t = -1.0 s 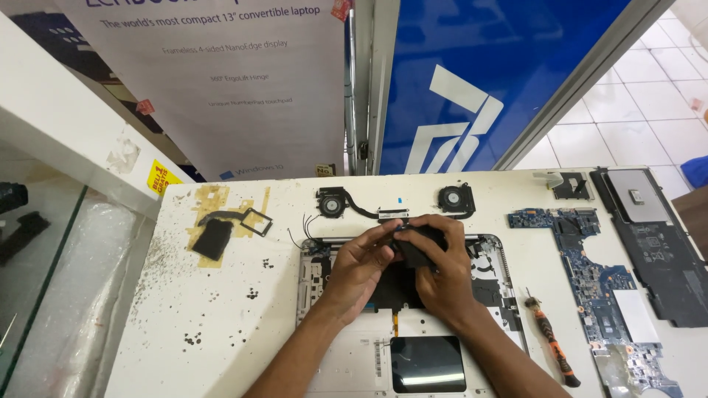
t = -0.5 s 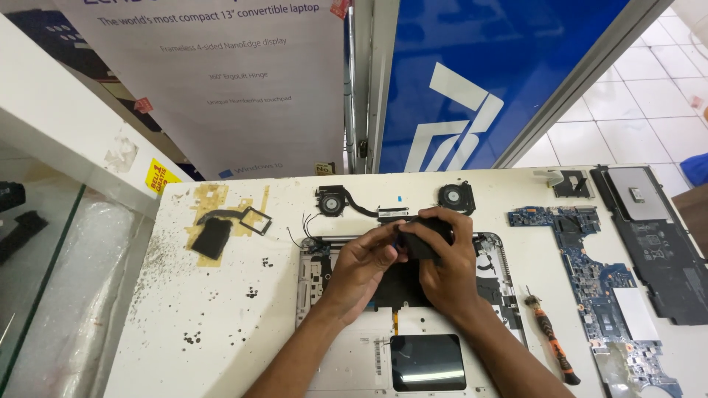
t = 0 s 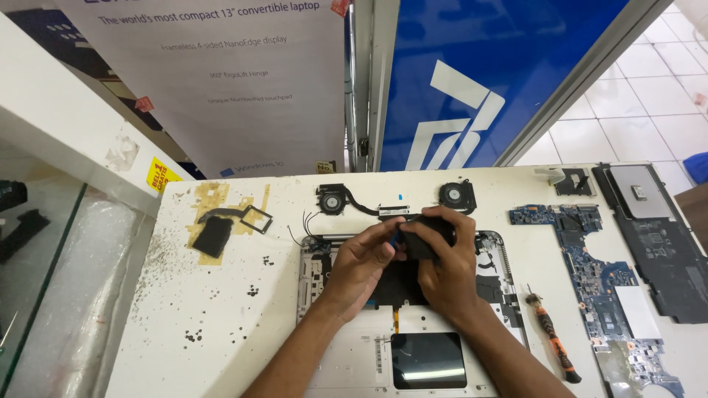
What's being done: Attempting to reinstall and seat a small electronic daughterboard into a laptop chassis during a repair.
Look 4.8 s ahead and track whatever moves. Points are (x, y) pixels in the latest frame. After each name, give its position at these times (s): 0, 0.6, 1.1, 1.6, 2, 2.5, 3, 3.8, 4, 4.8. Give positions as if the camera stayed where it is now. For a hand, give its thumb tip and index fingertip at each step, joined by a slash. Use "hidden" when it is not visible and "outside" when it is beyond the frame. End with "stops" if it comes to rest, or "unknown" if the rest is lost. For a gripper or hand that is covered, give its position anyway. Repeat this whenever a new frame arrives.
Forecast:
flat black flexible ribbon cable: (425, 239) (420, 246) (420, 248) (419, 251) (419, 252) (419, 254) (424, 253) (421, 257) (420, 254) (427, 245)
right hand: (422, 238)/(402, 231) (412, 246)/(396, 241) (411, 247)/(399, 239) (412, 249)/(396, 243) (413, 248)/(399, 243) (408, 251)/(396, 244) (412, 247)/(402, 240) (409, 252)/(396, 248) (411, 247)/(398, 242) (418, 238)/(409, 232)

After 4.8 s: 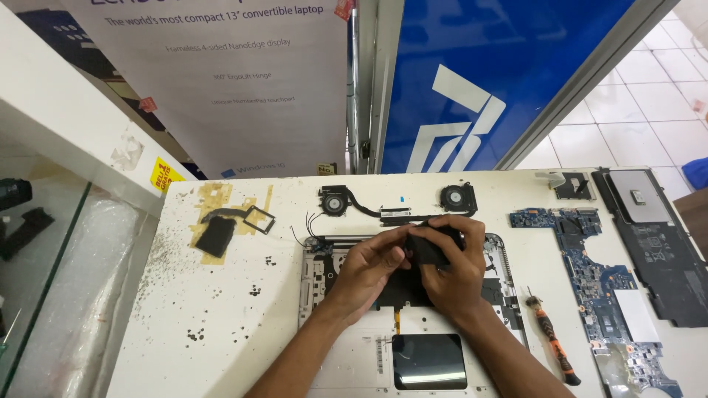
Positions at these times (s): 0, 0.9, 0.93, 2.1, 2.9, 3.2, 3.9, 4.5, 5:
flat black flexible ribbon cable: (430, 247) (428, 251) (429, 249) (437, 242) (434, 241) (435, 237) (432, 239) (428, 246) (437, 234)
left hand: (402, 251)/(410, 226) (399, 248)/(407, 223) (400, 249)/(408, 223) (392, 244)/(400, 228) (388, 237)/(397, 231) (388, 238)/(397, 231) (390, 238)/(398, 231) (390, 239)/(399, 231) (385, 237)/(393, 230)

